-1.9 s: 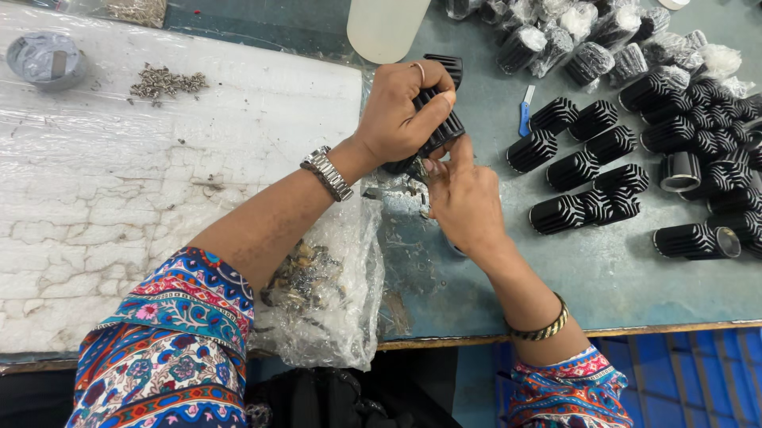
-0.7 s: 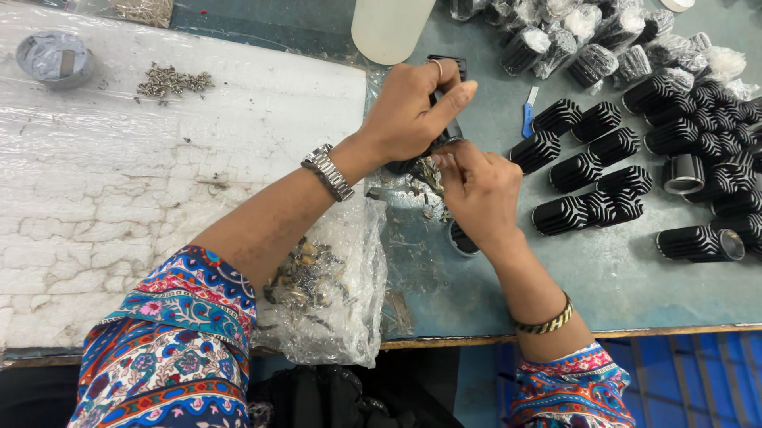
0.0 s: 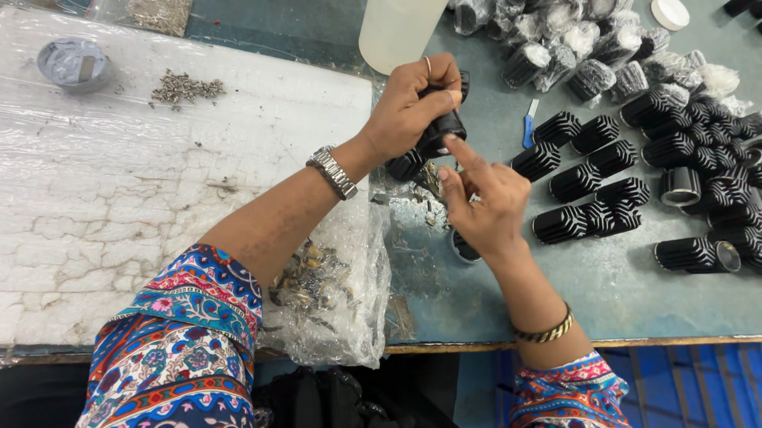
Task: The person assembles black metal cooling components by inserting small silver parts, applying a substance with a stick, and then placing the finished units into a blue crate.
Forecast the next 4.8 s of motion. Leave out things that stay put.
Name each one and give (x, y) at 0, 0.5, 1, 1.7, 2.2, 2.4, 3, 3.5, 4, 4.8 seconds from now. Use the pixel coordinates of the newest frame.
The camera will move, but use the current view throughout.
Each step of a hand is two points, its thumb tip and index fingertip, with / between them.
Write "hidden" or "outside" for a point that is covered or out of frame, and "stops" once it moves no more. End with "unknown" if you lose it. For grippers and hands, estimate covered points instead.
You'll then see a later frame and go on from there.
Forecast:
black finned cylindrical heat sink: (442, 127) (448, 129) (450, 131) (437, 122) (435, 122) (444, 122) (458, 130) (476, 148) (477, 162) (467, 165)
left hand: (454, 97)/(444, 101) (455, 108)/(450, 108) (451, 106)/(448, 105) (435, 94)/(436, 94) (432, 87)/(436, 94) (438, 86)/(439, 95) (473, 85)/(456, 112) (492, 134)/(473, 128) (472, 198)/(459, 155) (463, 196)/(462, 158)
right hand: (442, 168)/(451, 140) (439, 159)/(449, 161) (446, 161)/(457, 160) (435, 169)/(454, 167) (451, 168)/(460, 162) (463, 161)/(473, 158) (481, 154)/(484, 155) (497, 141)/(503, 126) (494, 153)/(494, 124) (489, 153)/(500, 132)

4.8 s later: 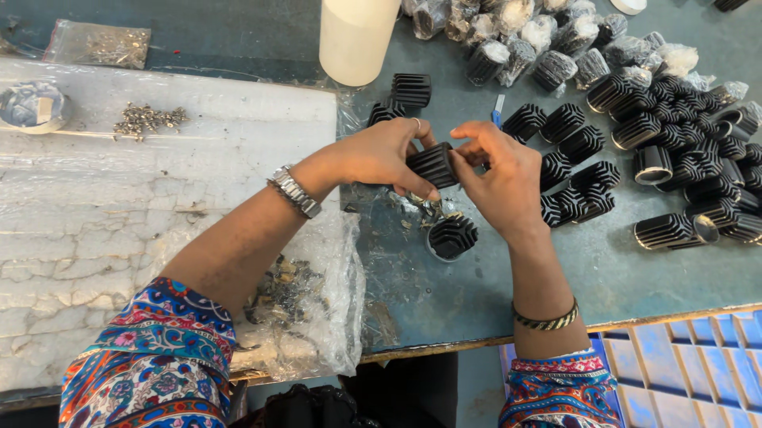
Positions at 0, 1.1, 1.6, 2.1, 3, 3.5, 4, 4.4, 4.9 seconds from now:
left hand: (432, 199)/(428, 161) (432, 203)/(422, 166) (444, 213)/(439, 178) (438, 200)/(435, 177) (431, 188)/(431, 183) (434, 201)/(426, 156) (430, 182)/(421, 143) (436, 185)/(426, 139) (432, 183)/(431, 134)
right hand: (452, 153)/(458, 133) (438, 158)/(440, 146) (447, 131)/(442, 114) (455, 161)/(448, 142) (457, 154)/(460, 140) (448, 168)/(446, 148) (451, 155)/(454, 145) (457, 144)/(457, 147) (445, 145)/(444, 131)

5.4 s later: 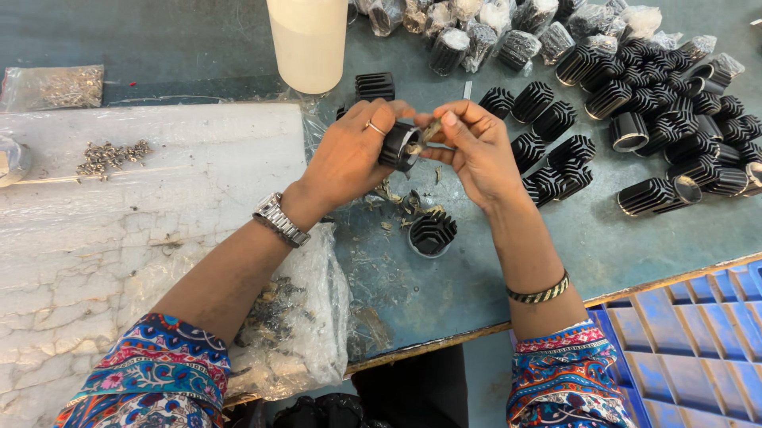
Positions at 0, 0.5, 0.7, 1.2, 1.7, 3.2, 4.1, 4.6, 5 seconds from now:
black finned cylindrical heat sink: (399, 145) (379, 128) (383, 133) (391, 148) (397, 154) (391, 134) (326, 97) (375, 131) (384, 136)
left hand: (401, 161)/(405, 110) (394, 143)/(377, 104) (395, 150)/(388, 105) (390, 153)/(396, 123) (399, 153)/(403, 129) (381, 141)/(397, 104) (326, 105)/(328, 73) (362, 143)/(379, 104) (373, 145)/(386, 110)
right hand: (448, 113)/(438, 115) (469, 101)/(454, 105) (422, 133)/(412, 147) (417, 150)/(409, 135) (423, 146)/(416, 137) (401, 163)/(410, 175) (421, 161)/(424, 163) (403, 154)/(406, 149) (398, 150)/(412, 151)

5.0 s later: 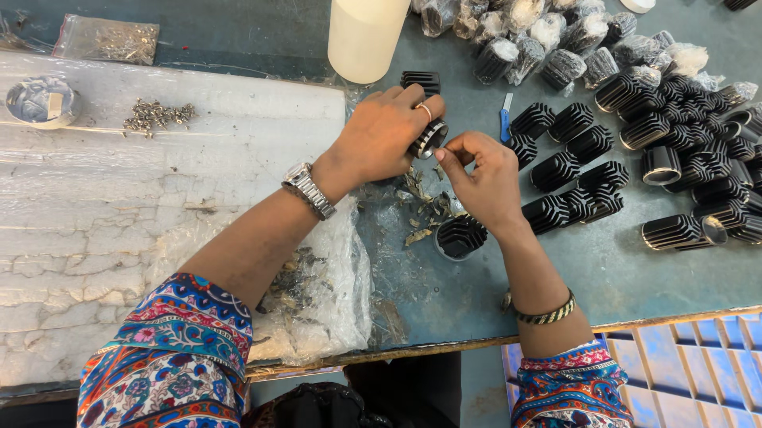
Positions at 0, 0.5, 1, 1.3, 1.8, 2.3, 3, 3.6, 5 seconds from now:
black finned cylindrical heat sink: (426, 137) (399, 115) (423, 132) (429, 135) (433, 143) (436, 152) (429, 151) (425, 148) (426, 138)
left hand: (413, 144)/(433, 111) (383, 119)/(399, 86) (409, 139)/(426, 107) (413, 144)/(432, 113) (430, 152)/(432, 122) (423, 158)/(434, 127) (422, 159)/(428, 127) (424, 159)/(427, 126) (422, 140)/(427, 112)
right hand: (438, 152)/(450, 155) (465, 146)/(465, 139) (449, 146)/(445, 132) (452, 146)/(448, 130) (446, 147)/(450, 132) (453, 146)/(452, 133) (451, 145)/(451, 131) (454, 142)/(443, 128) (448, 148)/(447, 140)

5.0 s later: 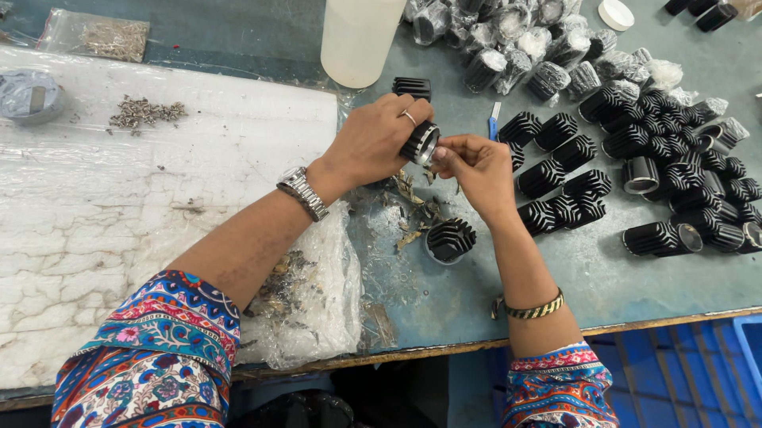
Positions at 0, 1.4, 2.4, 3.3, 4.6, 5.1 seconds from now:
black finned cylindrical heat sink: (419, 143) (428, 145) (418, 118) (412, 98) (473, 127) (473, 127)
left hand: (415, 145)/(420, 117) (426, 141)/(431, 116) (423, 145)/(413, 98) (419, 125)/(406, 70) (396, 174)/(372, 137) (403, 142)/(393, 106)
right hand: (440, 153)/(438, 145) (443, 149)/(441, 131) (435, 162)/(440, 141) (448, 150)/(450, 131) (432, 161)/(433, 144) (433, 161)/(439, 152)

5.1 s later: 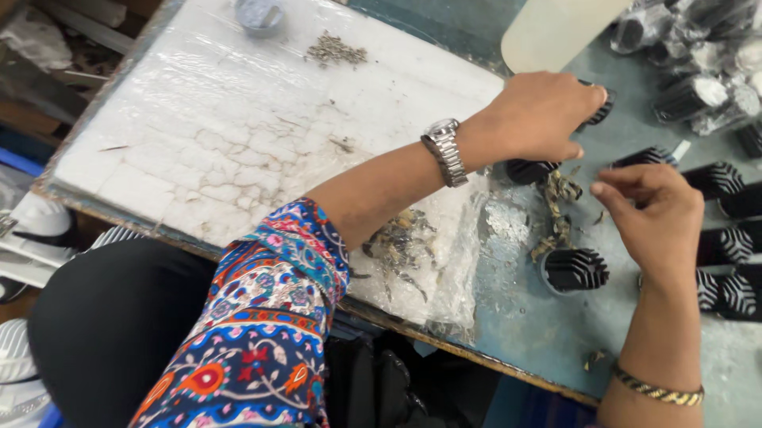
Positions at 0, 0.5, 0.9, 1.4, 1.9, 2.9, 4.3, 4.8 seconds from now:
black finned cylindrical heat sink: (575, 270) (590, 282) (596, 284) (604, 245) (602, 250) (634, 177) (604, 166) (606, 192)
black finned cylindrical heat sink: (532, 169) (532, 169) (542, 168) (643, 160) (681, 201) (617, 275) (583, 272) (583, 272)
left hand: (574, 155)/(579, 115) (573, 296)/(594, 261) (582, 274)/(593, 265) (595, 248)/(620, 218) (578, 250)/(630, 236) (626, 187)/(668, 146) (591, 189)/(628, 144) (591, 205)/(634, 172)
right hand: (596, 186)/(608, 179) (568, 192)/(589, 148) (534, 182)/(557, 140) (658, 181)/(676, 135) (685, 220)/(702, 171) (624, 303)/(625, 246) (612, 306)/(602, 234) (596, 288)/(605, 243)

